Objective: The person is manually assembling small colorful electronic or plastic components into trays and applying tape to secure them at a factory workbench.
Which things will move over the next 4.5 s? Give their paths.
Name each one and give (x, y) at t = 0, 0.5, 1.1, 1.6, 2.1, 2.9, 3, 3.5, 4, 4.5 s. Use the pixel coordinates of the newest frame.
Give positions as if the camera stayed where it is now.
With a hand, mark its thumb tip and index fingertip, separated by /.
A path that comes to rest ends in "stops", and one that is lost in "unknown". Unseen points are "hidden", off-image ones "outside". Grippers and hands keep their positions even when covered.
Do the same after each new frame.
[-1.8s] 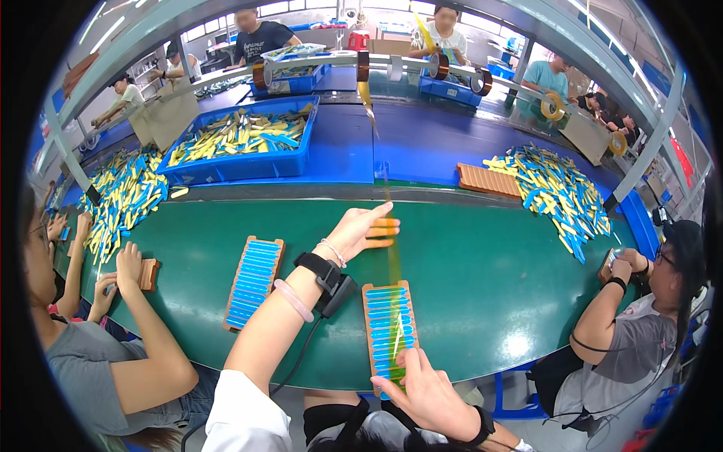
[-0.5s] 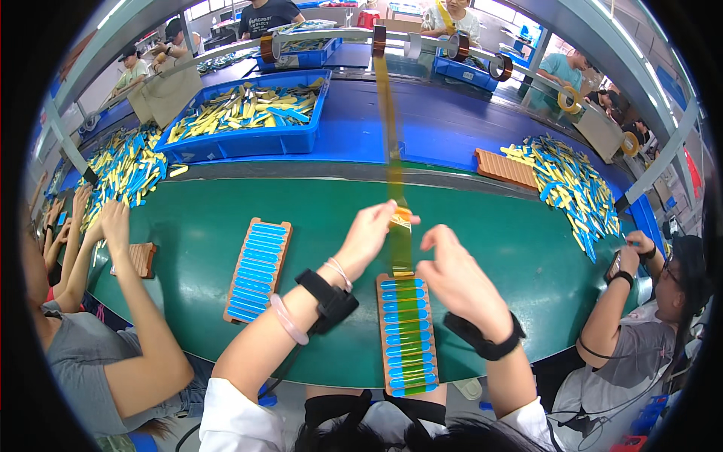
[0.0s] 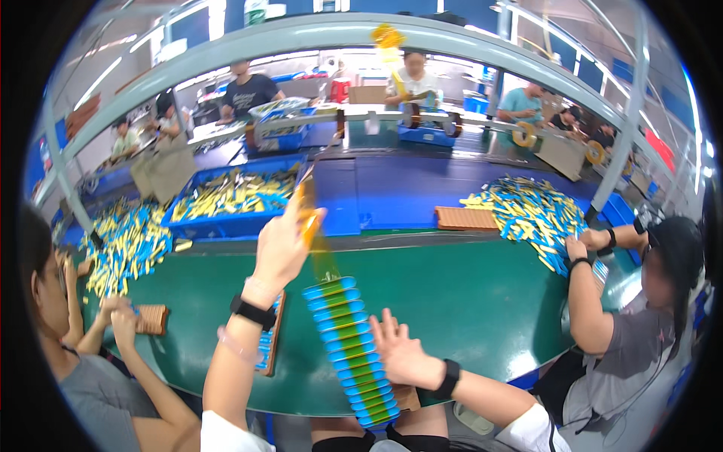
orange grooved tray: (400, 386) (483, 269) (496, 242) stops
orange grooved tray: (269, 336) (269, 336) (276, 336) (352, 341) (363, 353) (392, 372) stops
amber tape strip with blue pieces: (350, 348) (350, 372) (348, 375) (397, 369) (401, 434) (400, 395) (400, 395) (397, 386) (396, 375) (395, 370)
left hand: (320, 216)/(310, 193) (320, 370)/(292, 338) (297, 374)/(241, 347) (379, 390)/(326, 357) (366, 410)/(348, 382) (390, 432)/(373, 404) (388, 431)/(372, 403) (385, 432)/(414, 420) (384, 430)/(415, 420) (356, 407)/(372, 366)
right hand: (380, 359)/(380, 319) (474, 276)/(462, 266) (349, 341)/(355, 344) (413, 342)/(408, 345) (408, 436)/(405, 432) (418, 426)/(437, 419) (418, 426)/(437, 419) (424, 420)/(440, 414) (406, 407)/(423, 394) (402, 410)/(420, 399)

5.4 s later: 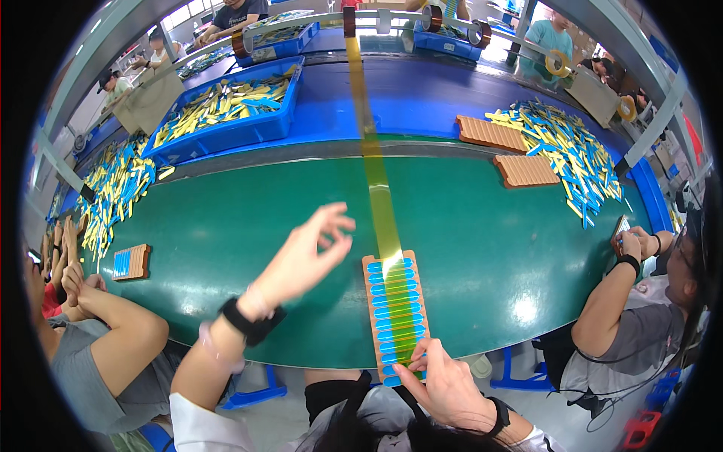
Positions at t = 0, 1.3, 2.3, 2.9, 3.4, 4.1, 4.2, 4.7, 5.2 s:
orange grooved tray: (396, 315) (396, 315) (345, 280) (215, 185) stops
amber tape strip with blue pieces: (399, 315) (396, 312) (425, 305) (383, 290) (372, 282) (370, 297) (359, 296) (338, 312) (336, 313)
left hand: (345, 244)/(350, 211) (374, 187)/(380, 189) (318, 283)/(346, 253) (290, 209)/(286, 186) (382, 268)/(387, 261) (350, 278)/(364, 270) (345, 281)/(360, 269) (325, 293)/(335, 272) (336, 322)/(343, 307)
right hand: (398, 373)/(422, 357) (404, 240)/(411, 225) (447, 274)/(430, 274) (402, 264)/(391, 270) (387, 262)/(390, 276) (400, 282)/(394, 292) (429, 296)/(424, 301) (447, 338)/(455, 318) (445, 340)/(447, 320)

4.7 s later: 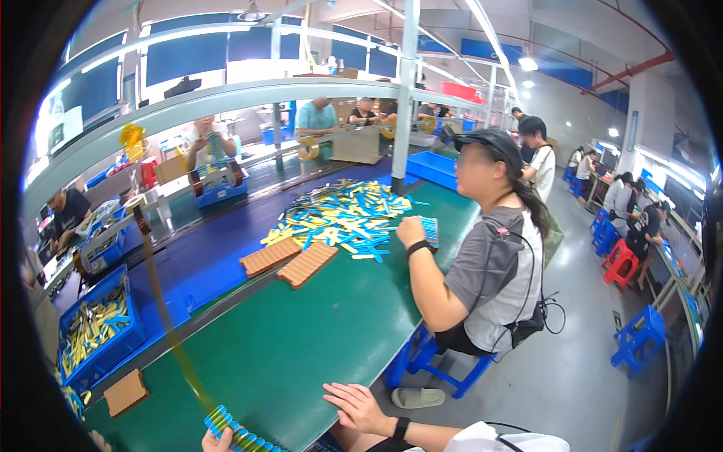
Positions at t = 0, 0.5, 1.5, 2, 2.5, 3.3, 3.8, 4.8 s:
amber tape strip with blue pieces: (237, 433) (245, 438) (260, 438) stops
left hand: (228, 429)/(227, 414) (257, 446)/(255, 435) outside/(210, 435) outside (235, 432)/(240, 416) outside outside (243, 412)/(239, 411)
right hand: (340, 409)/(329, 394) (341, 412)/(329, 399) (347, 402)/(337, 390) (352, 412)/(340, 399) (348, 408)/(336, 396) (350, 405)/(336, 393) (348, 408)/(335, 396) (356, 414)/(342, 402)

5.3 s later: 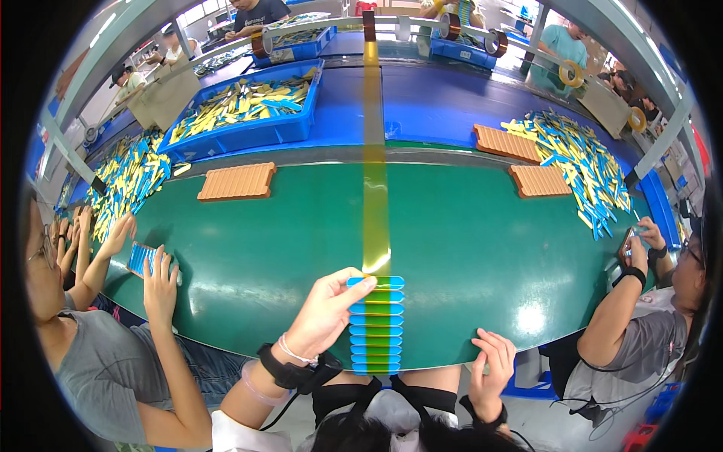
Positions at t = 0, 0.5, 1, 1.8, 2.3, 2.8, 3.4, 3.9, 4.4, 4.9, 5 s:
orange grooved tray: (149, 263) (149, 263) (149, 263) (149, 263) (149, 263) (291, 260) (358, 271) (398, 331) (406, 324) stops
amber tape strip with blue pieces: (377, 322) (391, 314) (404, 316) (410, 316) (404, 316) (403, 313) (413, 382) (414, 362) (413, 337) (413, 327) (414, 324)
left hand: (371, 278)/(378, 281) (381, 293)/(391, 277) (402, 354)/(400, 330) (365, 352)/(359, 332) (294, 287)/(232, 262) (322, 304)/(257, 269) (349, 332)/(328, 300) (390, 400)/(374, 362) (389, 385)/(381, 357) (392, 387)/(391, 353) (389, 388)/(397, 361)
right hand: (484, 353)/(478, 340) (411, 263)/(407, 267) (404, 277)/(394, 275) (430, 262)/(418, 267) (433, 261)/(426, 268) (432, 259)/(424, 268) (422, 393)/(420, 389) (425, 396)/(430, 380) (427, 384)/(448, 379) (428, 378)/(448, 374) (429, 375)/(447, 374)

